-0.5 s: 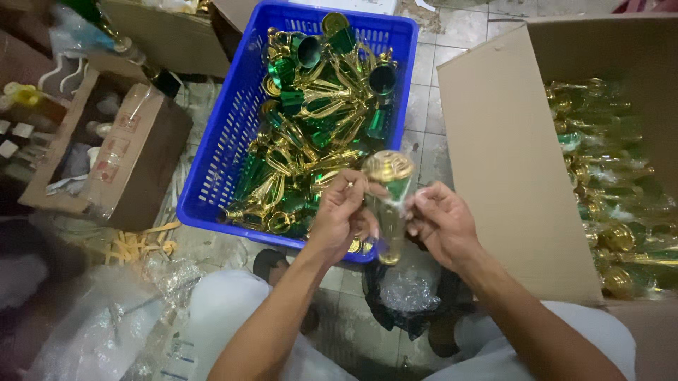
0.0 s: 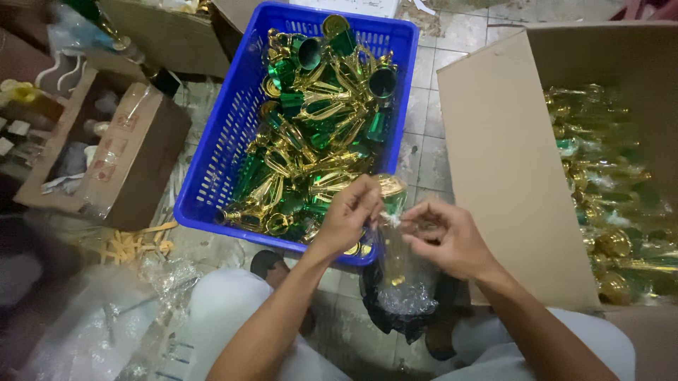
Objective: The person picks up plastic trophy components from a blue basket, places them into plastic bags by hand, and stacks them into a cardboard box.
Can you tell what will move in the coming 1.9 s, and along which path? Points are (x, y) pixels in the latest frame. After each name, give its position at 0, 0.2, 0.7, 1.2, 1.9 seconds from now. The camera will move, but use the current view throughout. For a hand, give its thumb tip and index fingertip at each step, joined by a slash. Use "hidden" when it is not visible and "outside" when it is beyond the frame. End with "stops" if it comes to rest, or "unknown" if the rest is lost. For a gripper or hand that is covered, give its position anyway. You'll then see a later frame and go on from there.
green and gold trophy piece in clear plastic bag: (392, 220) (394, 223) (409, 254) (394, 201) (408, 209)
left hand: (376, 194)/(381, 205) (381, 199)/(387, 209) (385, 197)/(391, 207) (410, 227)/(408, 224) (395, 210)/(390, 205)
right hand: (401, 243)/(405, 225) (404, 238)/(406, 223) (412, 206)/(405, 231) (397, 222)/(404, 221) (398, 225)/(409, 217)

